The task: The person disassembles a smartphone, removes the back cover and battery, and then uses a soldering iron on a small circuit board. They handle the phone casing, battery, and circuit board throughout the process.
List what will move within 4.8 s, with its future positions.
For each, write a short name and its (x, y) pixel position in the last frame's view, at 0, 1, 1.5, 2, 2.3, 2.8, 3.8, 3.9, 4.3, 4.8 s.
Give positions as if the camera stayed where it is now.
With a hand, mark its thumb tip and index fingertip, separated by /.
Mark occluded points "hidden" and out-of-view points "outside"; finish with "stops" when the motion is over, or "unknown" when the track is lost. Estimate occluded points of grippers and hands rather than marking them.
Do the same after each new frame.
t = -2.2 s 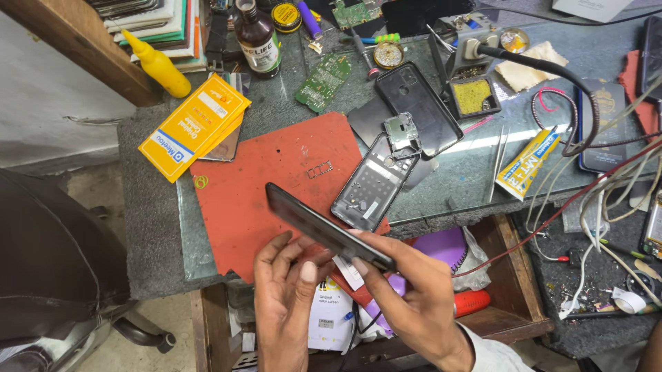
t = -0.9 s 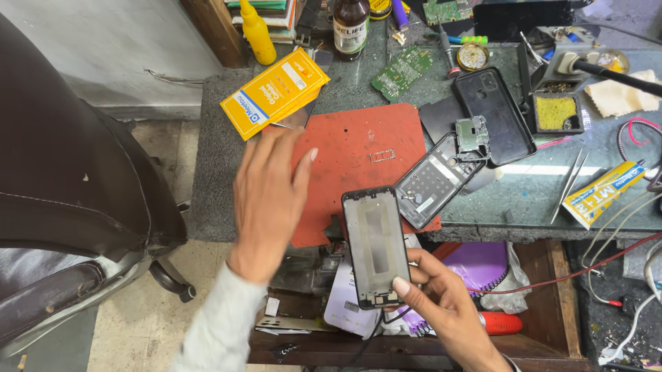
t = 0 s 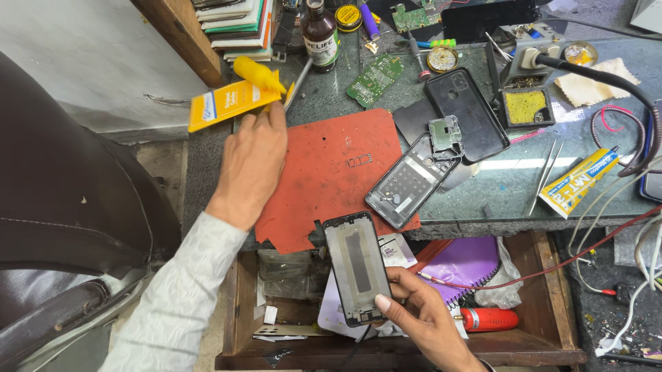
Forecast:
black phone body with exposed metal frame: (357, 269) (322, 208) (322, 208) (319, 220) (326, 210) (321, 212) (323, 278) (329, 290) (335, 289) (308, 270)
cracked phone screen: (297, 85) (298, 226) (364, 259) (372, 268) (343, 256) (336, 250) (355, 283) (363, 296) (361, 290) (340, 272)
left hand: (273, 135)/(274, 107) (285, 266)/(292, 241) (309, 266)/(306, 260) (333, 275)/(321, 247) (318, 278)/(339, 256) (305, 262)/(350, 246) (320, 285)/(377, 285) (325, 298)/(380, 300) (364, 293)/(383, 300) (345, 272)/(337, 257)
right hand: (380, 301)/(369, 280) (368, 277)/(370, 239) (384, 273)/(382, 242) (393, 281)/(391, 244) (365, 266)/(366, 224) (353, 298)/(361, 242) (374, 279)/(373, 229) (376, 277)/(372, 235) (381, 180)/(376, 171) (371, 186)/(363, 182)

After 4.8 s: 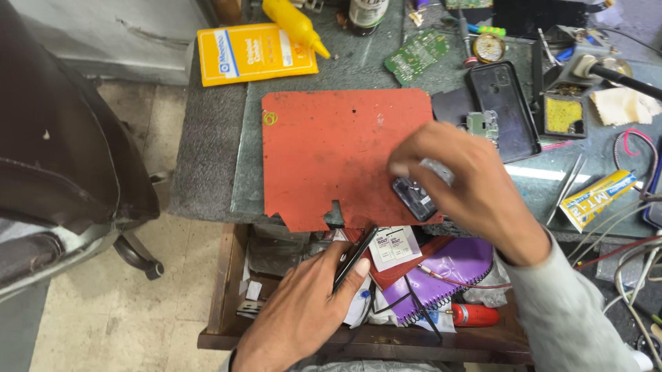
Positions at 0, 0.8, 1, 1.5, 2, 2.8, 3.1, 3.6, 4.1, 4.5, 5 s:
black phone body with exposed metal frame: (354, 260) (358, 251) (353, 253) (360, 243) (297, 266) (284, 225) (305, 227) (313, 232) (321, 240) (352, 249) (394, 299)
cracked phone screen: (351, 258) (349, 249) (348, 247) (347, 240) (287, 259) (289, 223) (294, 225) (297, 231) (306, 235) (331, 244) (324, 270)
yellow-green rubber band: (270, 119) (270, 119) (270, 119) (270, 119) (270, 119) (338, 225) (364, 235) (349, 232) (387, 262) (390, 245) (368, 277)
left hand: (364, 261)/(346, 241) (368, 259)/(339, 262) (363, 259)/(342, 262) (364, 251)/(354, 250) (313, 260)/(321, 237) (337, 234)/(322, 204) (345, 240)/(335, 209) (342, 246)/(335, 220) (349, 252)/(345, 228) (364, 265)/(361, 242) (383, 314)/(368, 251)
right hand: (409, 173)/(404, 167) (405, 263)/(382, 238) (390, 265)/(372, 240) (398, 249)/(397, 207) (314, 147)/(309, 139) (346, 223)/(345, 222) (391, 224)/(388, 228) (402, 252)/(394, 236) (432, 266)/(425, 275) (397, 280)/(390, 233) (409, 298)/(381, 240)

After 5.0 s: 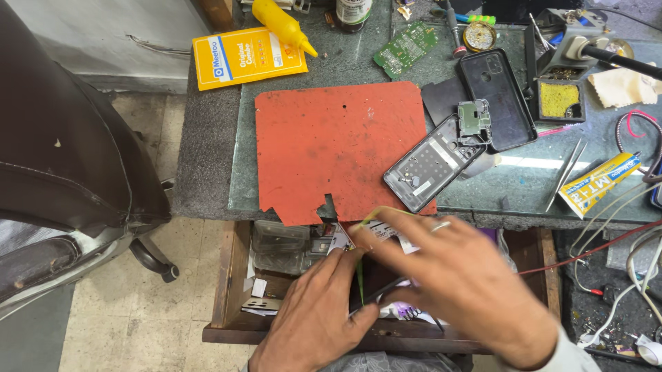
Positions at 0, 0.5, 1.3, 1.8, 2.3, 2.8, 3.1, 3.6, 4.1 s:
black phone body with exposed metal frame: (372, 284) (304, 294) (336, 263) (384, 296) (349, 259) (349, 250) (332, 249) (336, 248) (340, 247)
cracked phone screen: (315, 262) (303, 292) (336, 261) hidden hidden hidden hidden hidden hidden
yellow-green rubber band: (361, 269) (390, 296) (346, 276) (363, 305) (341, 267) (342, 261) (327, 259) (333, 257) (337, 256)
left hand: (378, 306)/(362, 244) (340, 316)/(369, 291) (366, 287)/(366, 257) (362, 302)/(381, 258) (351, 282)/(323, 230) (357, 272)/(323, 216) (344, 270)/(310, 215) (351, 266)/(314, 212) (351, 266)/(318, 210)
right hand: (403, 289)/(371, 232) (518, 267)/(489, 244) (454, 363)/(440, 316) (576, 293)/(409, 267) (440, 290)/(437, 267) (401, 240)/(414, 226) (441, 273)/(473, 230) stops

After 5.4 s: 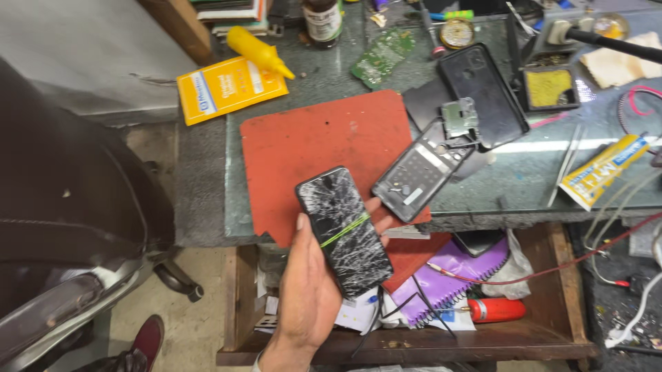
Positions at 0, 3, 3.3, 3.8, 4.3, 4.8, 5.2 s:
phone back cover with white labels: (422, 173) (422, 173) (422, 173) (418, 180) (372, 192) (375, 202) (377, 199)
small grey-green motherboard cover plate: (459, 119) (459, 119) (459, 119) (459, 119) (416, 132) (402, 143) (392, 156)
left hand: (300, 216)/(354, 194) (355, 164)/(358, 150) (395, 192)/(377, 149) (415, 234)/(383, 163) (378, 240)/(330, 181) (383, 247)/(333, 190) (384, 251)/(332, 193)
right hand: outside outside (570, 233)/(586, 211) (478, 142)/(499, 124) (437, 143)/(455, 127) (423, 144)/(427, 126) (412, 154)/(408, 142)

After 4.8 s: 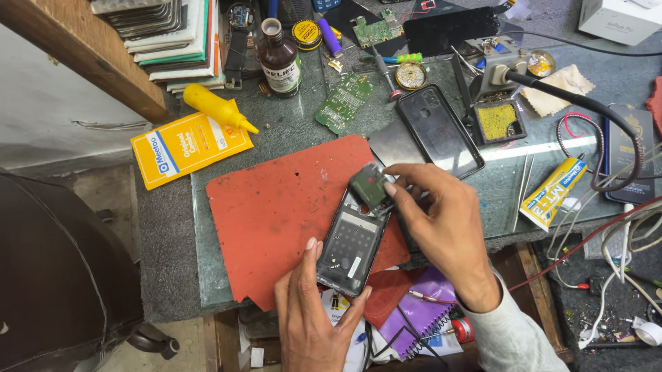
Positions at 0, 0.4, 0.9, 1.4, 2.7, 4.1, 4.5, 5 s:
phone back cover with white labels: (352, 243) (354, 239) (354, 239) (353, 239) (351, 237) (430, 139) (424, 140) (423, 139)
small grey-green motherboard cover plate: (371, 187) (364, 201) (364, 201) (363, 199) (363, 200) (421, 111) (415, 112) (412, 113)
left hand: (366, 291)/(309, 243) (367, 294)/(309, 246) (370, 296)/(309, 245) (370, 294)/(308, 244) (367, 293)/(307, 249) (450, 221)/(432, 167) (445, 222)/(426, 172) (436, 218)/(425, 172)
right hand: (392, 187)/(393, 170) (383, 198)/(377, 186) (366, 253)/(372, 213) (376, 249)/(374, 206) (379, 220)/(388, 191) (462, 146)/(469, 126) (452, 158)/(456, 131) (446, 159)/(453, 134)

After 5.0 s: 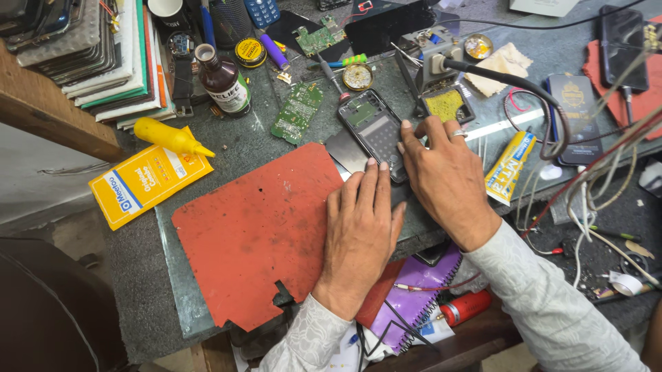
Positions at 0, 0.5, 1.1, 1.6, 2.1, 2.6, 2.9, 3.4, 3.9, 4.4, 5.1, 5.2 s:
phone back cover with white labels: (379, 134) (377, 133) (375, 133) (399, 148) (407, 153) (406, 150) (402, 151) (378, 132) outside (371, 8) (389, 8) (389, 8)
small grey-green motherboard cover plate: (361, 112) (360, 112) (359, 112) hidden hidden hidden hidden (359, 108) outside (363, 12) stops
black protective phone case: (387, 133) (387, 133) (384, 133) (402, 151) (416, 160) (413, 154) (411, 156) (383, 135) outside (374, 12) (392, 13) (392, 13)
left hand: (403, 209)/(383, 166) (402, 209)/(396, 167) (406, 200)/(395, 157) (398, 149)/(395, 105) (398, 149)/(395, 103) (397, 149)/(395, 104) (386, 131)/(384, 83) (314, 138)/(312, 115) (326, 139)/(331, 135) (321, 135)/(329, 135) (251, 139)/(245, 123) (251, 137)/(245, 121)
right hand: (403, 151)/(405, 126) (407, 156)/(405, 124) (409, 151)/(404, 122) (409, 152)/(405, 123) (436, 166)/(427, 144) (432, 182)/(421, 154) (389, 180)/(418, 129) (378, 161)/(418, 92) (379, 25)/outside (416, 18)/outside (321, 110)/(290, 80) (318, 105)/(296, 73)

